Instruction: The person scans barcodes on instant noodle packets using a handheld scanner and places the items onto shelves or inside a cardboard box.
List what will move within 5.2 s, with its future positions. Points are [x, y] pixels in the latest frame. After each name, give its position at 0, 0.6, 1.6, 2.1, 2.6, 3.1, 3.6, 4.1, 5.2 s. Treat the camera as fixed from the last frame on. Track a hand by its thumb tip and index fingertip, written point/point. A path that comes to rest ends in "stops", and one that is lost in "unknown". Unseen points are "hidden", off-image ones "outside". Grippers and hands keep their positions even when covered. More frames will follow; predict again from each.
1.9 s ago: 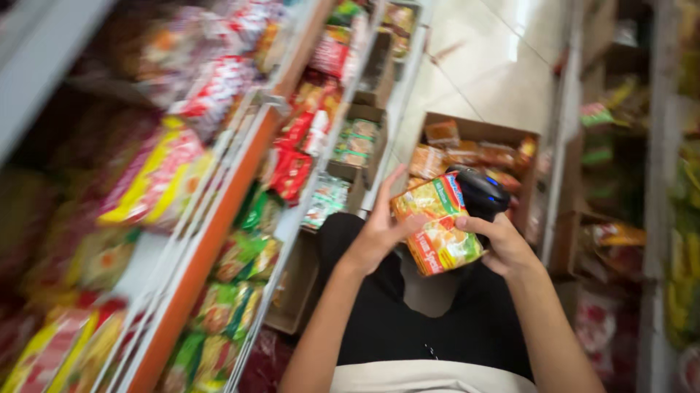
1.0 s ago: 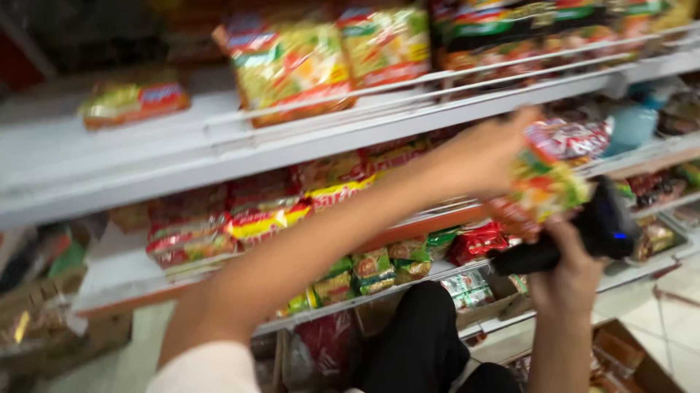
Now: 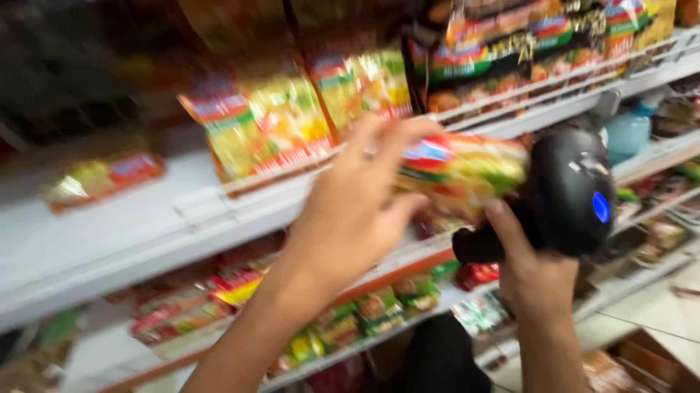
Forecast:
black handheld barcode scanner: [558, 199] [490, 148] outside outside [656, 392] [671, 388] [660, 372] [516, 359] [494, 334]
yellow-orange Indomie noodle packet: [459, 169] [378, 71] hidden hidden hidden hidden hidden hidden hidden
yellow-orange Indomie noodle packet: [639, 307] [639, 307] [639, 307] [639, 307] [664, 306] outside [685, 316] [508, 314] [446, 347]
left hand: [426, 196]/[430, 127] [363, 113]/[342, 66] [591, 329]/[592, 337] [591, 342]/[592, 339] [600, 334]/[608, 325] [607, 330]/[608, 315] [569, 372]/[572, 349] [467, 367]/[466, 332] outside/[431, 345]
right hand: [493, 205]/[514, 185] [442, 158]/[453, 143] [679, 386]/[693, 387] outside outside outside [641, 368]/[617, 352] [490, 373]/[492, 359] [477, 356]/[472, 327]

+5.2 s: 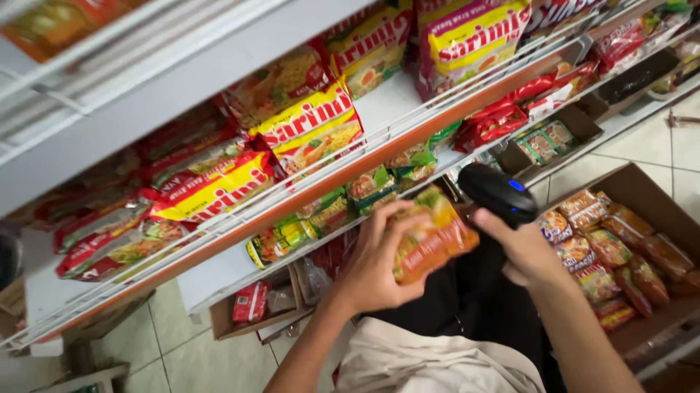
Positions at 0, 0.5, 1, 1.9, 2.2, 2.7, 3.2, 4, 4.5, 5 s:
black handheld barcode scanner: [495, 199] [513, 156] outside outside [374, 1] [659, 216] outside [611, 282] [568, 279] [544, 292]
yellow-orange Indomie noodle packet: [432, 235] [381, 244] hidden hidden hidden hidden hidden hidden hidden hidden
open cardboard box of noodles: [612, 262] [612, 262] [612, 262] [612, 262] [612, 262] [612, 262] [612, 262] [615, 215] [605, 221] [604, 259]
left hand: [422, 281]/[422, 219] [377, 274]/[357, 192] unknown
right hand: [474, 223]/[471, 193] [438, 216]/[458, 141] outside [209, 43]/outside [303, 67]/[327, 17] [612, 216]/[624, 213] outside [616, 307]/[622, 297] [581, 297]/[580, 289] [557, 301]/[554, 302]

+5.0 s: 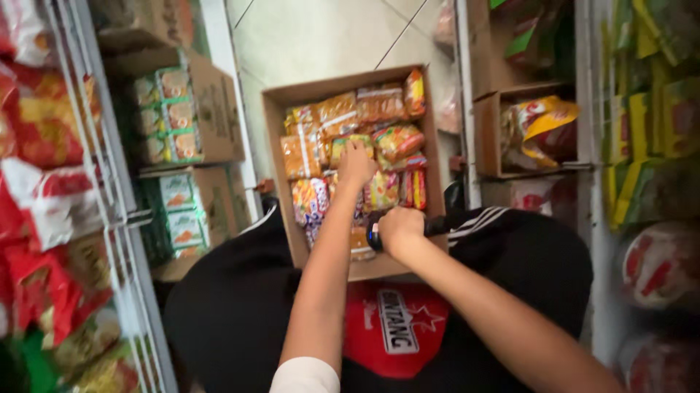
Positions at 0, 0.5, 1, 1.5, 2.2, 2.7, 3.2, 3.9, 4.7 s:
black handheld barcode scanner: [380, 230] [399, 219] [392, 190] [390, 214] [356, 353] [375, 242] [322, 269] hidden hidden
yellow-orange Indomie noodle packet: [397, 141] [390, 162] [381, 166] [310, 198] [287, 243] [292, 290] outside hidden hidden
left hand: [371, 162]/[359, 144] [393, 171]/[377, 150] [385, 181]/[364, 154] [289, 197]/[322, 181] [295, 281]/[283, 196] [303, 317]/[245, 266] outside/[57, 358] unknown
right hand: [393, 229]/[394, 228] [413, 232]/[419, 219] [406, 208]/[408, 197] [386, 248]/[387, 209] [372, 387]/[345, 338] [340, 263]/[347, 229] [281, 328]/[282, 242] unknown

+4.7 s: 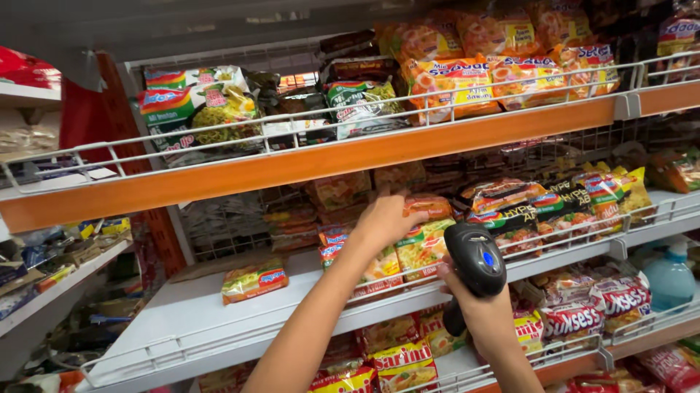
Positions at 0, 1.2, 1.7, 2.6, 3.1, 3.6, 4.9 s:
black handheld barcode scanner: [474, 262] outside outside outside outside outside outside
left hand: [427, 216]/[406, 195] outside outside outside outside outside outside
right hand: [442, 272]/[450, 258] outside outside outside outside outside outside

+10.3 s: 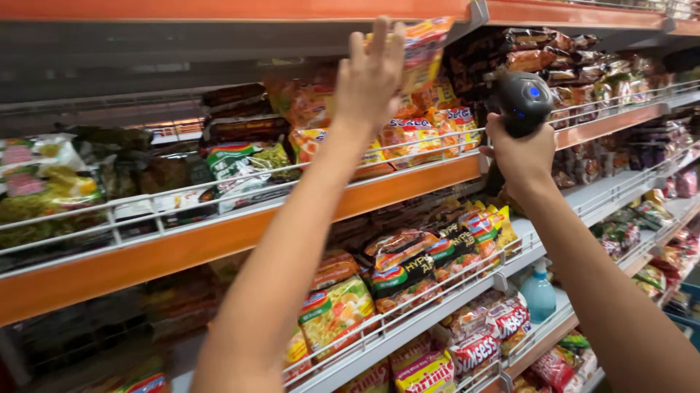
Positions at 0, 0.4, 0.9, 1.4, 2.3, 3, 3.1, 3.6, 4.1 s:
black handheld barcode scanner: [522, 105] [537, 107] [527, 117] [612, 301] outside outside outside outside outside
orange Sedaap noodle packet: [416, 55] [469, 102] [468, 114] hidden hidden hidden hidden hidden hidden
left hand: [387, 88]/[394, 26] [460, 119]/[445, 78] [458, 109]/[450, 96] [566, 272]/[568, 258] outside outside outside outside outside
right hand: [489, 118]/[492, 120] [510, 119]/[512, 122] [503, 132]/[512, 132] [579, 311]/[582, 301] outside outside outside outside outside

